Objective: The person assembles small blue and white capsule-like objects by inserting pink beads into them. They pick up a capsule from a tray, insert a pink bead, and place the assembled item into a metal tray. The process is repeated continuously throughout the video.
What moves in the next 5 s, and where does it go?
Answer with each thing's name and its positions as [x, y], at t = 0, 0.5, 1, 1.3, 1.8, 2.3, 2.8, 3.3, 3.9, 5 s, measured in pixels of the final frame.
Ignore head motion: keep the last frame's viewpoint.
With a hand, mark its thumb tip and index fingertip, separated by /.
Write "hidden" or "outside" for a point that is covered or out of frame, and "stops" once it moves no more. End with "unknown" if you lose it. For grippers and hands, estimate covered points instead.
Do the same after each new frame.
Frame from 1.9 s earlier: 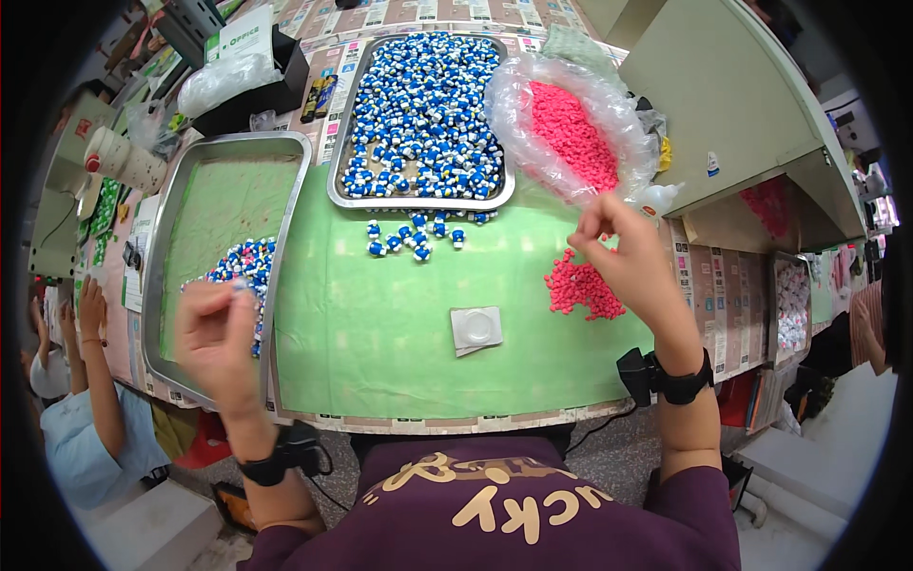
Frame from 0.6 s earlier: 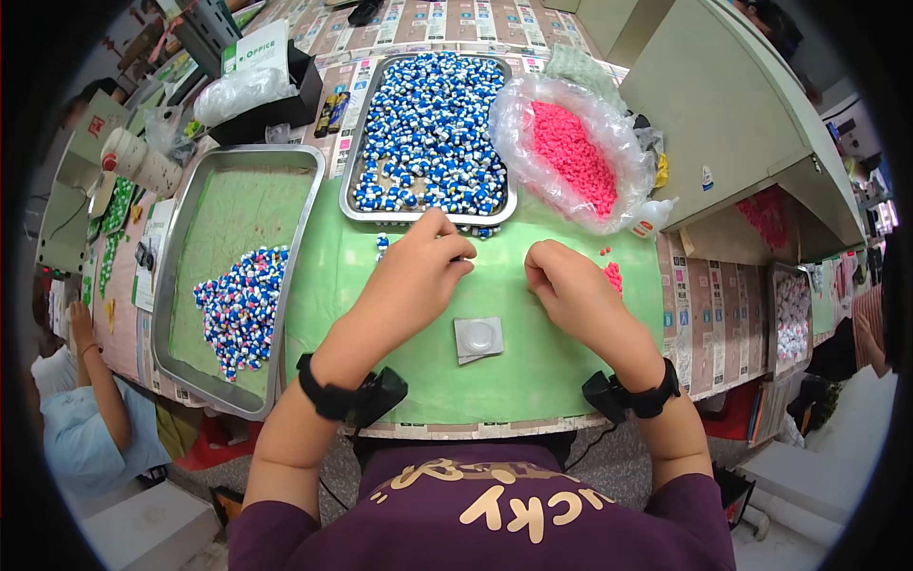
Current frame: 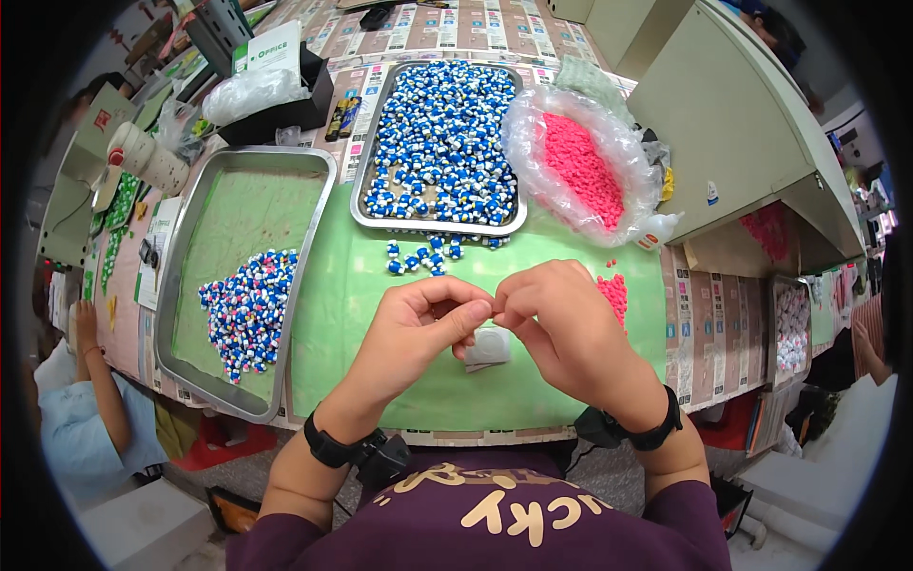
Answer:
blue and white capsule: hidden hidden hidden hidden [408, 282] [492, 283] [489, 292] hidden hidden hidden
small pink bead: hidden hidden [508, 311] [508, 320] [504, 308] [500, 294] hidden hidden hidden hidden
left hand: [482, 305]/[490, 302] [491, 307]/[499, 314] [500, 320]/[500, 312] [476, 312]/[486, 298] [409, 294]/[414, 268] [487, 305]/[479, 271] [487, 316]/[482, 295] [223, 294]/[218, 288] [443, 282]/[438, 265] [495, 315]/[502, 319]
right hand: [513, 319]/[510, 310] [519, 321]/[520, 314] [520, 316]/[542, 306] [520, 321]/[545, 315] [519, 333]/[511, 332] [514, 291]/[556, 296] [503, 302]/[542, 295] [585, 276]/[585, 272] [566, 284]/[563, 279] [515, 332]/[534, 333]

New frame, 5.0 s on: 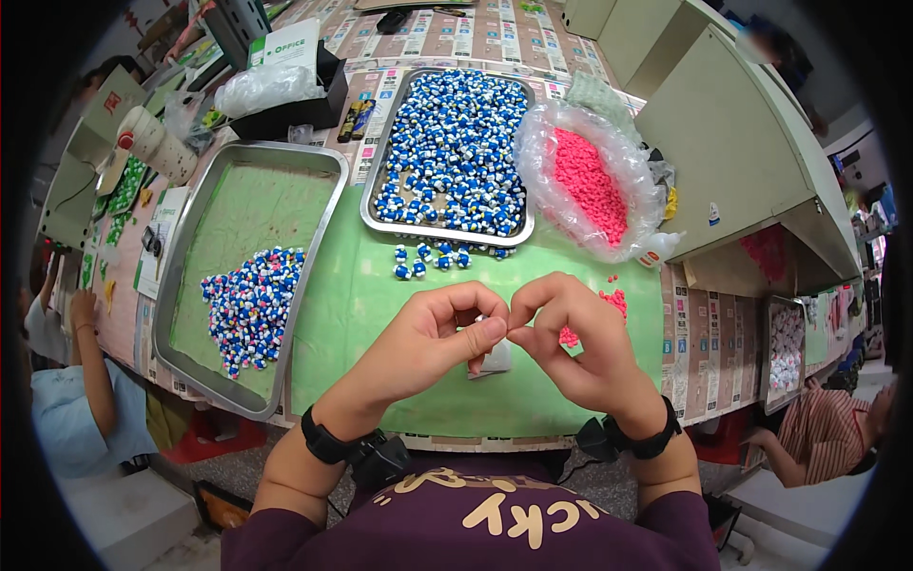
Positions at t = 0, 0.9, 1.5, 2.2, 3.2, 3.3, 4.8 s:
blue and white capsule: hidden [420, 303] [497, 299] [278, 278] hidden hidden hidden
left hand: [503, 323]/[509, 327] [419, 314]/[432, 287] [493, 321]/[489, 287] [277, 287]/[267, 277] [459, 274]/[463, 265] [459, 277]/[463, 267] [467, 324]/[468, 301]
right hand: [521, 341]/[541, 342] [521, 342]/[525, 343] [516, 312]/[551, 325] [597, 279]/[612, 276] [581, 295]/[585, 284] [575, 298]/[579, 288] [520, 330]/[530, 329]

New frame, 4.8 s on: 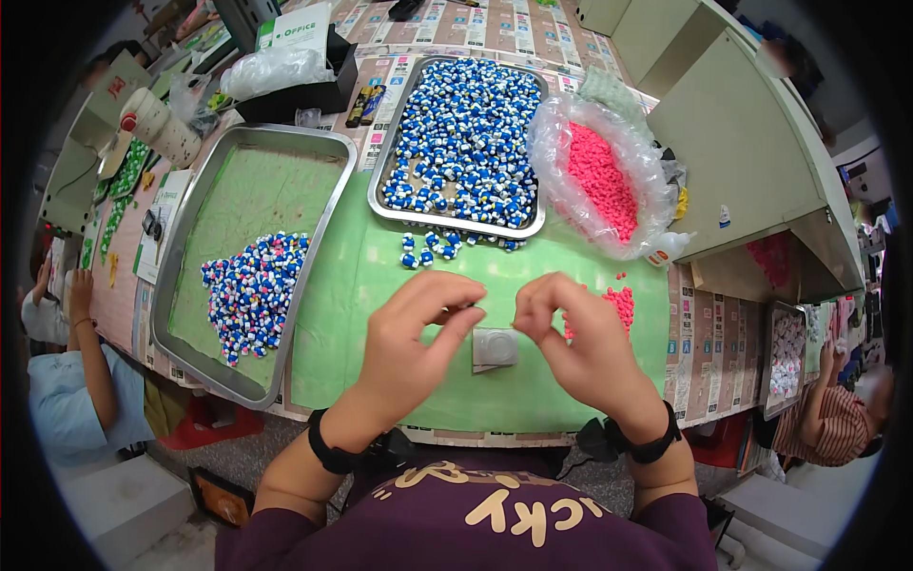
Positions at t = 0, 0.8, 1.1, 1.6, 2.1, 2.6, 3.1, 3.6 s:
blue and white capsule: hidden [500, 295] [506, 298] [242, 275] hidden hidden hidden hidden
blue and white capsule: [452, 252] [452, 252] [452, 252] [452, 252] [452, 252] [460, 268] [469, 287] [482, 313]
small pink bead: [514, 324] [511, 304] hidden hidden hidden hidden hidden hidden
small pink bead: hidden hidden hidden hidden hidden hidden [536, 308] [514, 313]
left hand: [475, 317]/[477, 293] [488, 312]/[489, 282] [498, 320]/[496, 294] [250, 275]/[240, 270] [391, 254]/[386, 236] [444, 269]/[449, 258] [490, 305]/[504, 297] [503, 323]/[505, 313]
right hand: [529, 325]/[540, 323] [524, 307]/[558, 311] [516, 309]/[548, 312] [588, 321]/[593, 317] [576, 332]/[572, 335] [571, 325]/[573, 325] [542, 315]/[569, 321] [524, 321]/[558, 329]

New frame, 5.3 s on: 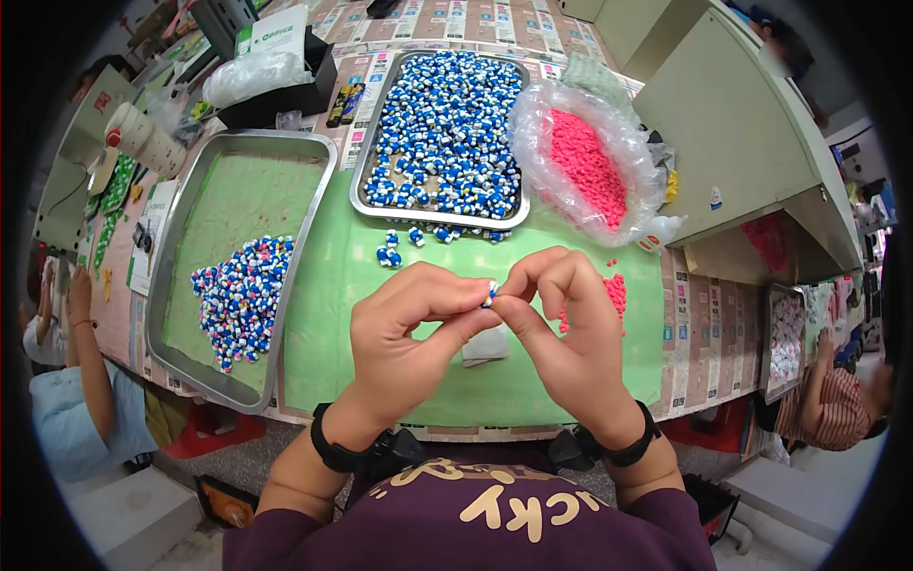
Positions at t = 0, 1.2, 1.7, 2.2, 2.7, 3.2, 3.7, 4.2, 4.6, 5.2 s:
blue and white capsule: [394, 258] [392, 260] [409, 272] [429, 286] [452, 302] [424, 292] [475, 290] [392, 303] hidden hidden
small pink bead: hidden hidden hidden [508, 330] [508, 330] [498, 316] [485, 300] hidden hidden hidden
left hand: [486, 319]/[485, 293] [382, 274]/[381, 253] [426, 273]/[435, 257] [497, 334]/[506, 324] [461, 312]/[471, 291] [421, 307]/[422, 275] [472, 313]/[465, 277] [382, 313]/[376, 294] [202, 300]/[197, 290] [452, 299]/[457, 281]
right hand: [497, 303]/[538, 306] [577, 278]/[576, 276] [547, 314]/[548, 309] [521, 331]/[542, 335] [530, 333]/[531, 334] [521, 332]/[511, 329] [498, 305]/[526, 305] [538, 291]/[561, 284] [621, 260]/[624, 255] [614, 261]/[617, 257]

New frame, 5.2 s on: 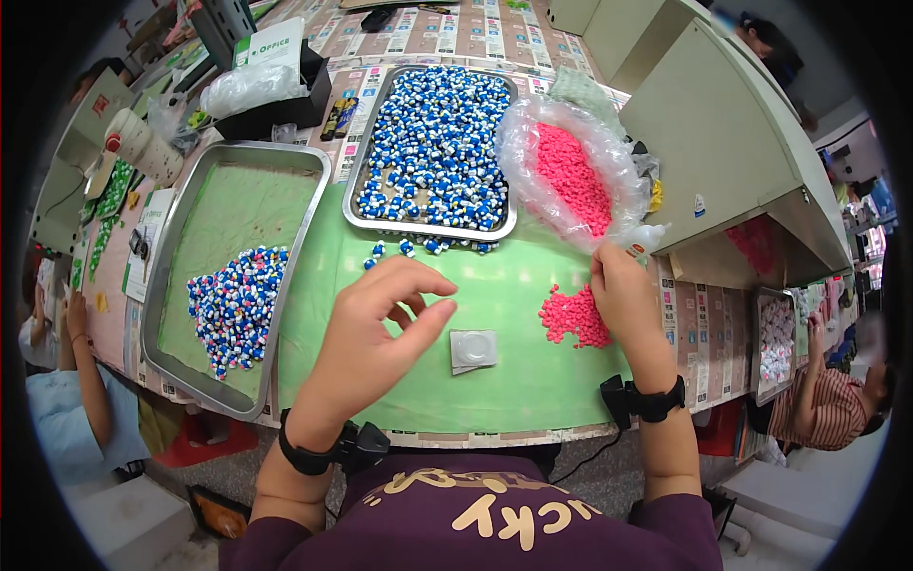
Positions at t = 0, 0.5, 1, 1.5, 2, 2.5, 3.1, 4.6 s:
blue and white capsule: [369, 263] [369, 263] [369, 263] [369, 263] [372, 269] [436, 285] [475, 302] hidden
blue and white capsule: [378, 250] [378, 250] [378, 250] [378, 250] hidden hidden hidden [405, 253]
small pink bead: hidden [504, 340] [495, 330] [496, 340] [486, 331] [476, 320] hidden hidden
left hand: [441, 307]/[446, 290] [496, 330]/[503, 337] [484, 336]/[485, 330] [475, 337]/[473, 323] [375, 277]/[377, 266] [435, 298]/[441, 258] [474, 320]/[480, 278] [397, 260]/[395, 247]
right hand: [600, 271]/[603, 267] [520, 341]/[535, 338] [504, 338]/[534, 326] [506, 334]/[534, 324] [507, 334]/[496, 331] [489, 317]/[523, 316] [490, 312]/[515, 315] [561, 283]/[566, 280]

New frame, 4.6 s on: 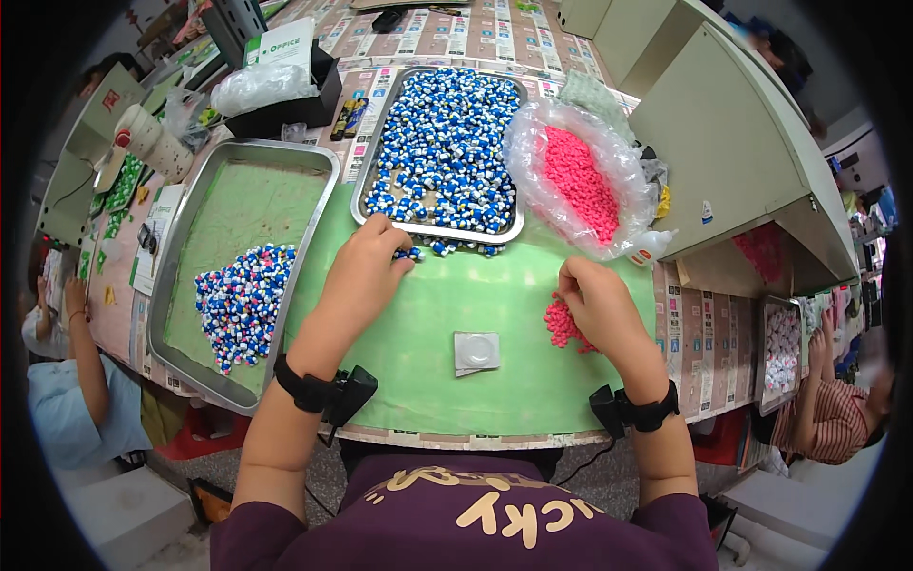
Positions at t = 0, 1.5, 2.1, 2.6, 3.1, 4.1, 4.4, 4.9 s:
blue and white capsule: [411, 254] hidden hidden hidden [429, 310] [465, 308] [461, 304] [457, 302]
left hand: [403, 260]/[402, 247] [487, 332]/[498, 324] [484, 335]/[494, 335] [483, 330]/[487, 344] [433, 324]/[447, 295] [454, 305]/[465, 280] [447, 292]/[474, 286] [456, 314]/[457, 294]
right hand: [567, 286]/[572, 284] [508, 335]/[531, 337] [510, 341]/[526, 339] [502, 366]/[508, 362] [517, 344]/[510, 342] [517, 321]/[547, 328] [503, 324]/[532, 334] [474, 324]/[493, 327]

